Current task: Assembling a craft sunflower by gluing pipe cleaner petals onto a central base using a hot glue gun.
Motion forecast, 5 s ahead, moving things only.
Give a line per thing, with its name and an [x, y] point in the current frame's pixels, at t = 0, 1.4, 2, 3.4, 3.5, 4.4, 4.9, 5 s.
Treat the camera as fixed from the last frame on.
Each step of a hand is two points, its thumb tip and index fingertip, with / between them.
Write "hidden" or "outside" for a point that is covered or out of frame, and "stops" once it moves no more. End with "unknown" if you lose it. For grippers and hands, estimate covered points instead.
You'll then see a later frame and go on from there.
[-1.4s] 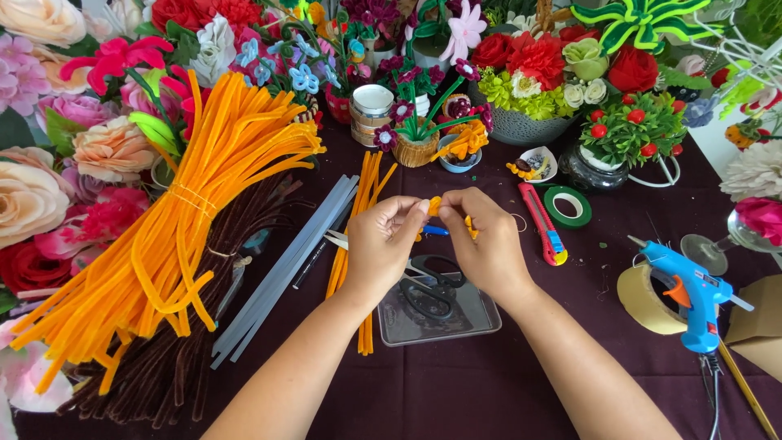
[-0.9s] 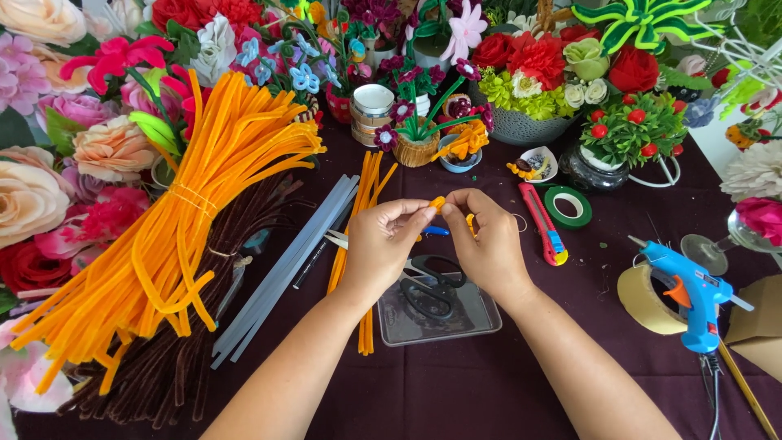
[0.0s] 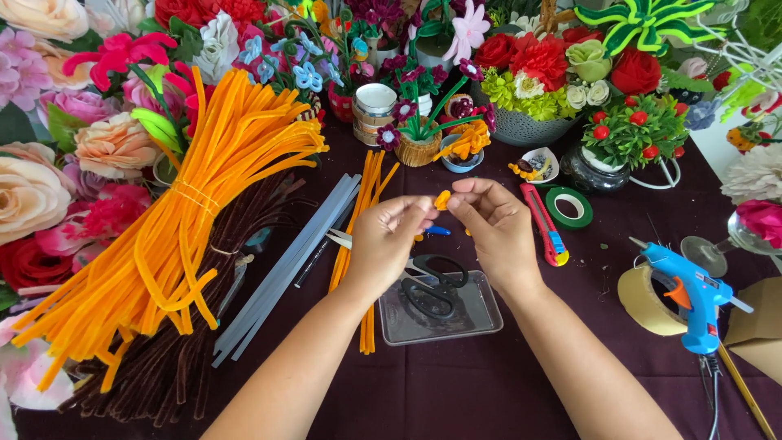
blue hot glue gun: [692, 288] [695, 288] [727, 284] [477, 245] [476, 245] [480, 245] stops
small orange pipe cleaner petal: [442, 199] [437, 205] [414, 195] [419, 201] stops
left hand: [429, 205]/[439, 201] [436, 215]/[434, 212] [413, 201]/[409, 199] [418, 209]/[416, 199] stops
right hand: [449, 202]/[455, 186] [683, 317]/[715, 326] [713, 311]/[702, 319] [475, 268]/[489, 236] [475, 268]/[488, 234] [478, 267]/[490, 239] stops

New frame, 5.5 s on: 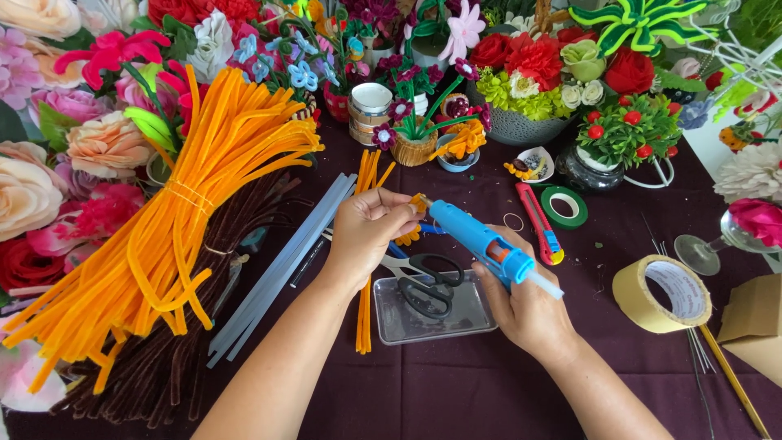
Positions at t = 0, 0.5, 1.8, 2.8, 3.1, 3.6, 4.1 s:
blue hot glue gun: [483, 243] [535, 232] [684, 288] stops
small orange pipe cleaner petal: [419, 202] [418, 199] [423, 199] [418, 198] [434, 182] [433, 193] [430, 205]
orange pipe cleaner flower head: [407, 233] [407, 233] [407, 233] [407, 233] [407, 233] [405, 221] [421, 215]
left hand: [419, 210]/[417, 200] [417, 206]/[416, 198] [419, 205]/[417, 200] [413, 203]/[414, 201] [397, 180]/[404, 187] [410, 228]/[402, 216] [429, 225]/[423, 199]
right hand: [477, 262]/[486, 235] [514, 256]/[507, 263] [477, 235]/[462, 230] [440, 203]/[425, 204] [453, 183]/[446, 186] [440, 196]/[442, 191] [437, 204]/[437, 203]

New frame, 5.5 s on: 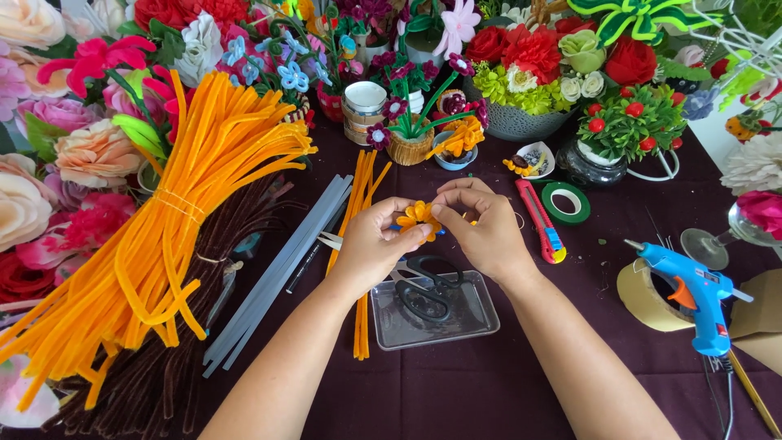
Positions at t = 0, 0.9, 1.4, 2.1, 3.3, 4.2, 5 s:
left hand: [435, 230]/[427, 207] [432, 226]/[426, 209] [430, 224]/[426, 210] [423, 216]/[420, 203] [423, 214]/[418, 193] [416, 221]/[401, 187] [413, 224]/[402, 199]
right hand: [436, 209]/[431, 205] [435, 208]/[430, 206] [437, 210]/[436, 205] [428, 205]/[430, 196] [449, 191]/[454, 183] [462, 243]/[473, 223] [479, 231]/[482, 207]

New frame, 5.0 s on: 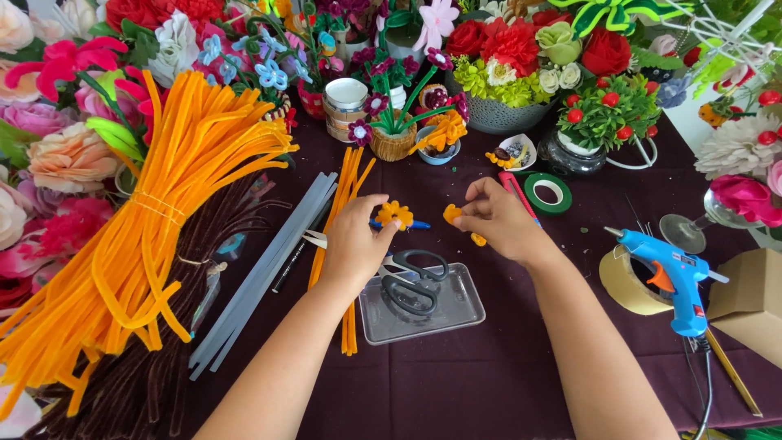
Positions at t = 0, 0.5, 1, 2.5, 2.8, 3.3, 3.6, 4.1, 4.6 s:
small orange pipe cleaner petal: [452, 214] [424, 215] [424, 208] [423, 208] [420, 206] [414, 211] [419, 201] stops
left hand: [397, 219]/[386, 194] [420, 219]/[422, 210] [427, 214]/[429, 201] [423, 210]/[423, 201] [415, 209]/[420, 203] [409, 206]/[414, 203] [398, 198]/[400, 182] [416, 208]/[421, 190] [412, 211]/[418, 193]
right hand: [463, 223]/[466, 200] [427, 231]/[427, 199] [426, 210]/[426, 204] [426, 211]/[423, 212] [417, 209]/[415, 209] [409, 212]/[405, 215] [430, 205]/[426, 204] [425, 214]/[421, 210] [429, 211]/[438, 191]

